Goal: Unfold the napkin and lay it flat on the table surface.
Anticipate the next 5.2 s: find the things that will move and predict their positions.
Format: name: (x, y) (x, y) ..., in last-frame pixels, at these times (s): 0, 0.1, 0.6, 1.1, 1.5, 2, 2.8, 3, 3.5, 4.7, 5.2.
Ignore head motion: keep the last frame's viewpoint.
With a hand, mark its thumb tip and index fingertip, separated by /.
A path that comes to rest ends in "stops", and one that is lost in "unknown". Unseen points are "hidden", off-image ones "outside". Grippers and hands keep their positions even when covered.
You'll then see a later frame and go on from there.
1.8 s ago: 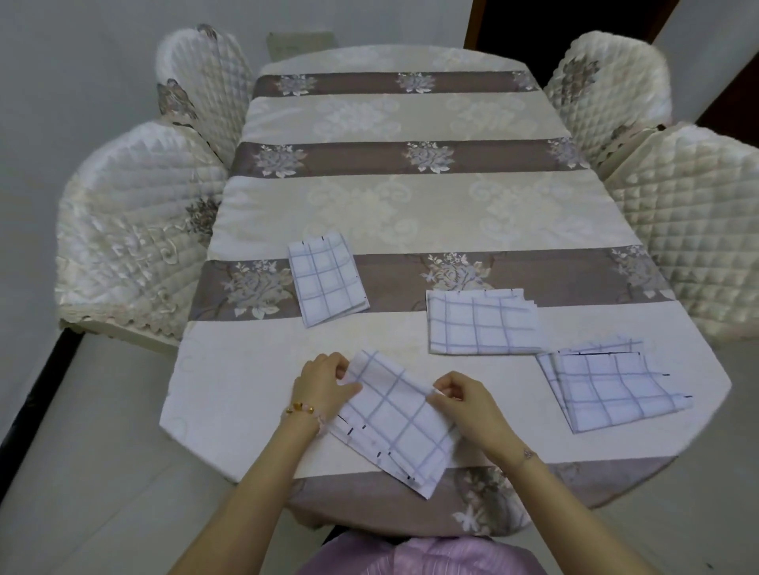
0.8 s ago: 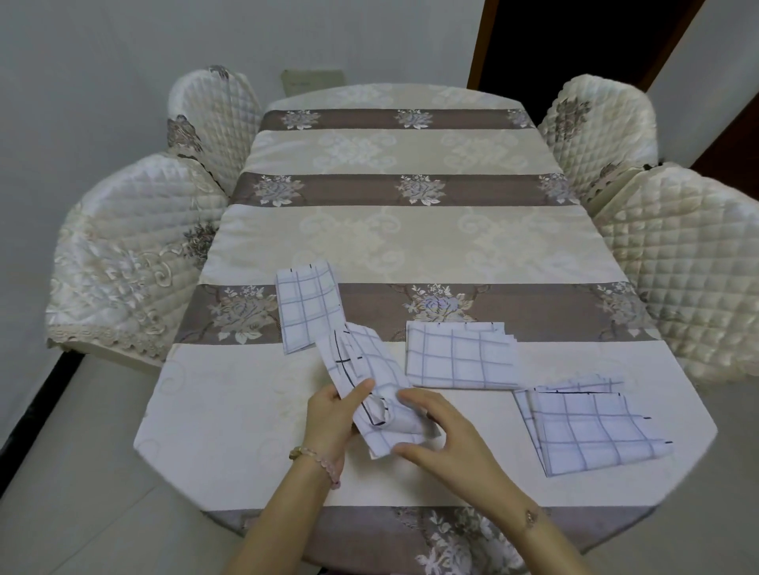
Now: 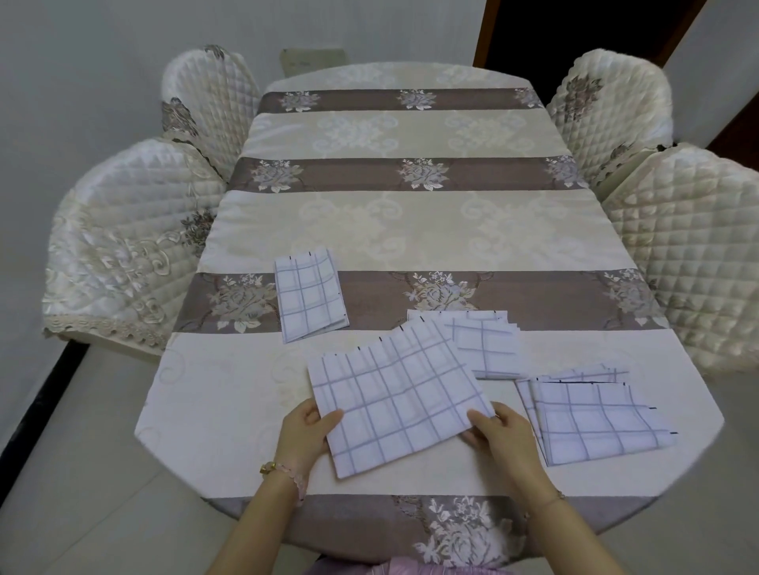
white checked napkin: (397, 397) (398, 399) (406, 393) (420, 396) (414, 398) (396, 373) (404, 400) (405, 406) (426, 427) (408, 401) (412, 400)
left hand: (340, 411)/(341, 401) (337, 413)/(342, 408) (389, 389)/(384, 387) (435, 404)/(430, 384) (397, 362)/(389, 380) (307, 405)/(295, 396) (300, 465)/(292, 460) (290, 457)/(273, 441) (402, 356)/(390, 333) (366, 347)/(368, 355) (266, 331)/(264, 344)
right hand: (471, 411)/(475, 423) (471, 416)/(474, 427) (438, 389)/(437, 373) (432, 369)/(423, 387) (426, 382)/(419, 402) (477, 411)/(495, 429) (502, 443)/(519, 453) (514, 437)/(534, 417) (553, 407)/(548, 413) (485, 370)/(485, 370) (585, 389)/(579, 394)

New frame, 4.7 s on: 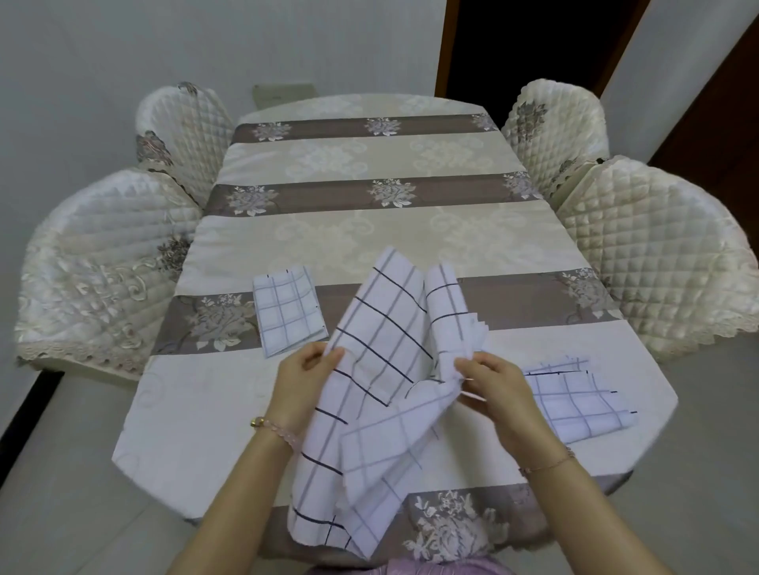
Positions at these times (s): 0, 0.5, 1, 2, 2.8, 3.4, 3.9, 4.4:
white checked napkin: (385, 397) (390, 400) (413, 408) outside outside outside (682, 94) (549, 29)
left hand: (342, 349)/(345, 357) (245, 343)/(244, 357) (274, 338)/(279, 344) (743, 430)/(736, 443) outside (708, 168)/(709, 170) (630, 69)/(640, 70) (537, 6)/(553, 0)
right hand: (455, 362)/(454, 363) (548, 375)/(544, 382) (571, 380)/(565, 393) outside outside outside (696, 61)/(692, 61) outside

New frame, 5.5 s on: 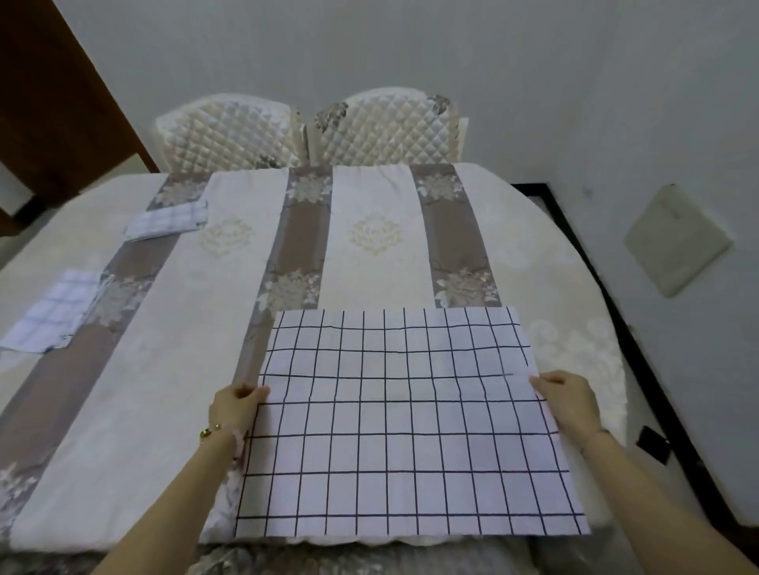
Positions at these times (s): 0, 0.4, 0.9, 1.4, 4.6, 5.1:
left hand: (269, 387)/(267, 394) (264, 384)/(253, 380) (375, 414)/(372, 389) (318, 379)/(310, 361) unknown
right hand: (529, 377)/(531, 384) (536, 370)/(548, 368) (434, 402)/(436, 378) (481, 365)/(491, 339) unknown

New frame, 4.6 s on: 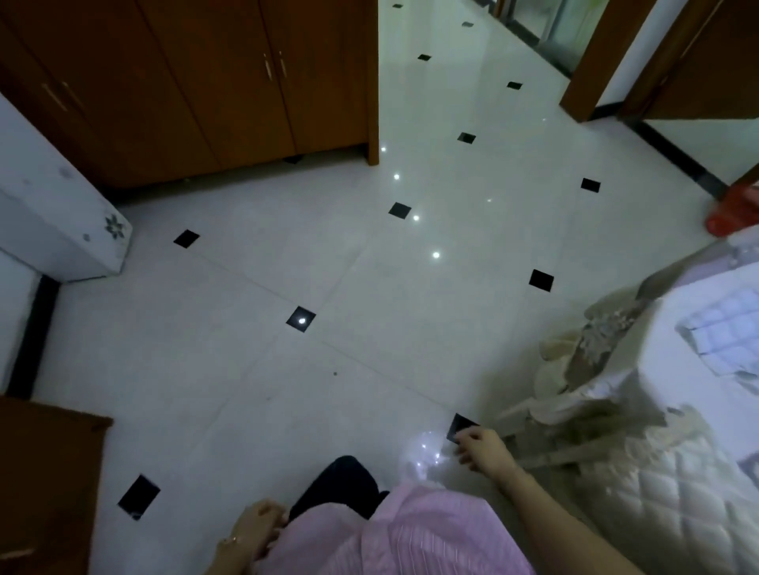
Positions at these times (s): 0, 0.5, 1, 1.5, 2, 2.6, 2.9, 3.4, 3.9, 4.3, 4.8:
white checked napkin: (727, 337) (727, 337) (727, 337) (727, 337) (717, 328) outside outside outside outside outside outside

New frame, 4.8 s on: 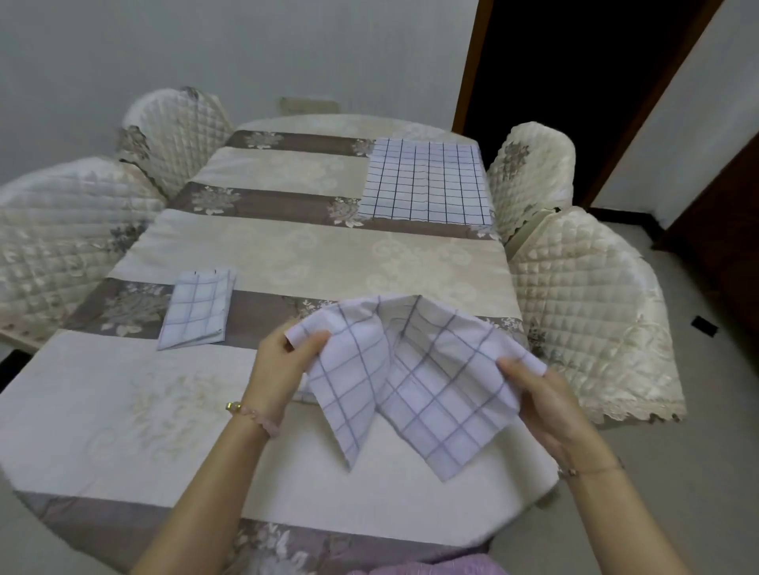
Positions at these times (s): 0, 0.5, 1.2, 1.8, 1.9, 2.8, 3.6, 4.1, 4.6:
white checked napkin: (409, 370) (386, 409) (377, 425) (380, 430) (379, 432) (380, 424) (365, 386) (382, 421) (374, 448)
left hand: (331, 333)/(328, 335) (272, 333)/(275, 334) (256, 408)/(261, 401) (338, 500)/(332, 447) (329, 490)/(317, 442) (298, 465)/(261, 457) (175, 390)/(164, 383) (196, 344)/(196, 345) (239, 397)/(242, 399)
right hand: (496, 363)/(485, 353) (480, 334)/(470, 332) (466, 362)/(473, 340) (385, 506)/(386, 493) (386, 501)/(389, 498) (419, 401)/(415, 408) (508, 323)/(506, 323) (511, 371)/(506, 376) (494, 385)/(495, 391)

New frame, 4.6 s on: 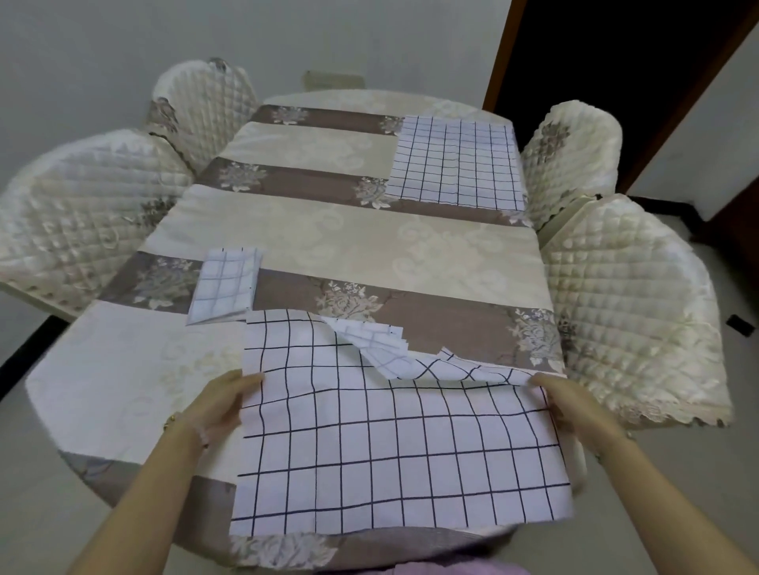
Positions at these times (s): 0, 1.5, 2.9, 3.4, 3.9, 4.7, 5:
white checked napkin: (397, 433) outside (657, 211) (566, 219) (455, 254) (462, 267) (466, 270)
left hand: (267, 375)/(269, 377) (705, 405)/(726, 420) (583, 214)/(593, 210) (558, 277)/(544, 294) (426, 328)/(438, 326) (499, 374)/(484, 387) (503, 385)/(496, 395)
right hand: (524, 378)/(524, 384) outside (651, 124)/(643, 130) (515, 120)/(514, 127) (444, 171)/(439, 185) (486, 208)/(470, 202) (485, 210)/(474, 204)

